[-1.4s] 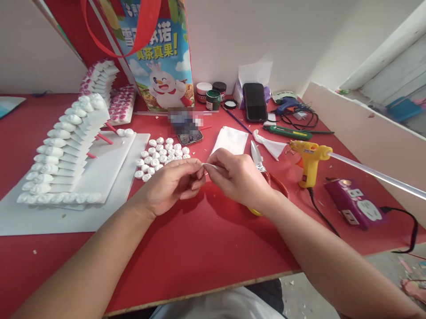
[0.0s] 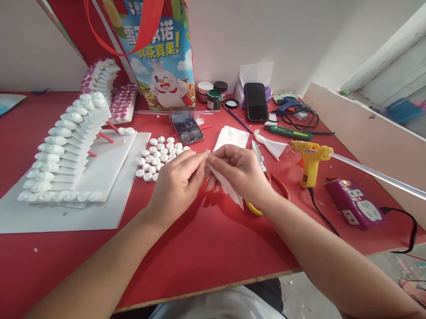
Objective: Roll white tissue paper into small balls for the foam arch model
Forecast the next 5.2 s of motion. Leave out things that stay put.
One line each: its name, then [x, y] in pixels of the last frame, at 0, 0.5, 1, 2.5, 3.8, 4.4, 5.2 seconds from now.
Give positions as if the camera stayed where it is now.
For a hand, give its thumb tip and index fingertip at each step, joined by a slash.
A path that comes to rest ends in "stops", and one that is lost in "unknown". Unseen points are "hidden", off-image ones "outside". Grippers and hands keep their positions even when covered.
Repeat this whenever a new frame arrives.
white tissue paper strip: [224, 183] [225, 188] [225, 191] [224, 182] [220, 183] [226, 192] [225, 187]
left hand: [204, 161]/[212, 168] [205, 166]/[213, 152] [207, 162]/[222, 156] [204, 159]/[212, 159] stops
right hand: [205, 157]/[211, 164] [204, 160]/[213, 166] [208, 160]/[209, 166] [204, 155]/[210, 161] [208, 147]/[209, 159] [203, 162]/[213, 163] [208, 147]/[212, 160]

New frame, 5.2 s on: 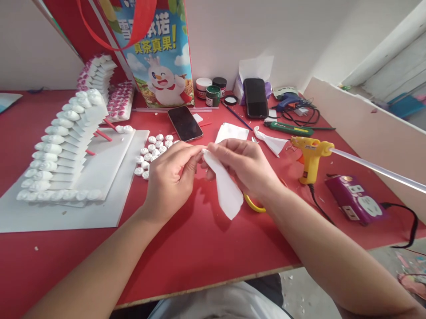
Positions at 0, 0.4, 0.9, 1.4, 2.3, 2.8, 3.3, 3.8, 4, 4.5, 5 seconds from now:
white tissue paper strip: [224, 184] [231, 180] [226, 189] [226, 187] [226, 174] [221, 182] [225, 183] [222, 182] [220, 183] [222, 179] [222, 172]
right hand: [206, 144]/[211, 157] [207, 148]/[207, 156] [203, 158]/[213, 159] [202, 155]/[211, 157] [205, 147]/[204, 155] [201, 157]/[214, 161] [206, 155]/[212, 162] [201, 155]/[211, 162] [202, 155]/[209, 163] [204, 155]/[207, 161] [210, 145]/[203, 158]

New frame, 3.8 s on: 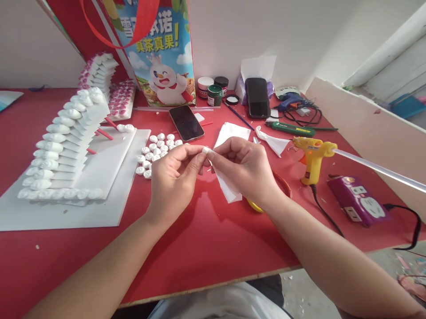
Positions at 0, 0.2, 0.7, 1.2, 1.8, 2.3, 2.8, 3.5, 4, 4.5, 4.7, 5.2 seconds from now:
white tissue paper strip: [225, 182] [223, 183] [225, 179] [225, 172] [209, 150] [210, 153] [226, 168] [216, 169] [209, 155] [223, 164] [219, 162] [207, 152]
left hand: [207, 153]/[209, 153] [206, 155]/[211, 152] [208, 156]/[220, 152] [204, 151]/[213, 150] [203, 156]/[217, 146] [208, 156]/[222, 149] [205, 152]/[215, 150] [205, 152]/[213, 148] [207, 155]/[216, 152] [207, 154]/[212, 150] stops
right hand: [203, 155]/[213, 162] [205, 155]/[212, 162] [207, 154]/[210, 161] [212, 145]/[206, 158] [208, 153]/[207, 169] [211, 155]/[204, 163] [212, 143]/[208, 159] [204, 151]/[207, 161] [204, 151]/[214, 171] [209, 139]/[214, 164] [205, 148]/[212, 163] [206, 154]/[214, 172]

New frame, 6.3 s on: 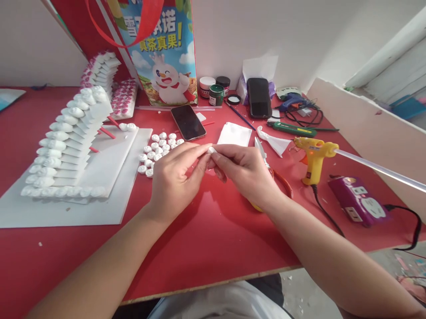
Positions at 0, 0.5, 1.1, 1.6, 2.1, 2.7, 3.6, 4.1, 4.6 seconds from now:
white tissue paper strip: [212, 151] [211, 155] [212, 154] [217, 157] [215, 156] [214, 152] [215, 151] [216, 155] [211, 145]
left hand: [209, 155]/[218, 148] [210, 154]/[212, 150] [212, 155]/[220, 151] [208, 152]/[220, 153] [205, 150]/[217, 151] [207, 149]/[215, 146] [211, 151]/[225, 152] [207, 149]/[216, 147] [211, 151]/[221, 139]
right hand: [210, 150]/[210, 167] [208, 153]/[215, 165] [210, 152]/[211, 162] [211, 140]/[211, 163] [208, 148]/[209, 162] [208, 150]/[215, 161] [207, 149]/[215, 160] [213, 141]/[209, 158] [207, 147]/[213, 165]

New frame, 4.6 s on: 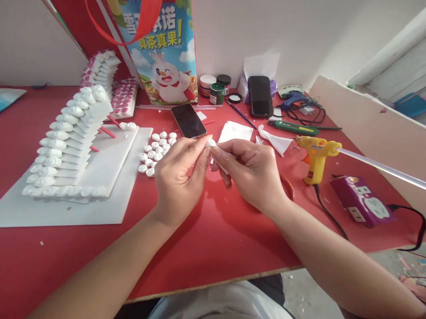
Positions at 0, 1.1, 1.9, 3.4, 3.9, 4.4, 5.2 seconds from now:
white tissue paper strip: [212, 144] [209, 147] [214, 151] [212, 150] [215, 150] [215, 151] [209, 158]
left hand: [212, 150]/[222, 139] [211, 150]/[219, 142] [208, 148]/[215, 140] [209, 150]/[222, 141] [215, 153]/[220, 140] [213, 155]/[220, 148] [210, 152]/[212, 154]
right hand: [208, 146]/[214, 164] [209, 150]/[212, 167] [216, 135]/[210, 159] [211, 153]/[213, 161] [216, 152]/[219, 162] [214, 154]/[215, 162] [213, 162]/[206, 166]

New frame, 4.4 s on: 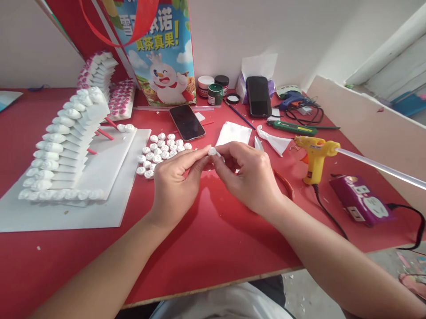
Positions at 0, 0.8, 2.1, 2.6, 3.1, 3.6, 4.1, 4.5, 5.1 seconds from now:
white tissue paper strip: [213, 152] [207, 159] [205, 158] [207, 158] [212, 162] [209, 153] [213, 159] [211, 157] [212, 155]
left hand: [211, 157]/[218, 149] [209, 153]/[210, 155] [209, 158]/[211, 152] [206, 158]/[209, 158] [213, 162]/[215, 163] [212, 155]/[211, 157] stops
right hand: [212, 156]/[213, 163] [212, 164]/[205, 168] [217, 162]/[208, 155] [212, 158]/[208, 149] [216, 155]/[218, 157] [201, 163]/[213, 157] [215, 153]/[219, 158] [210, 154]/[218, 159] [231, 131]/[228, 146]

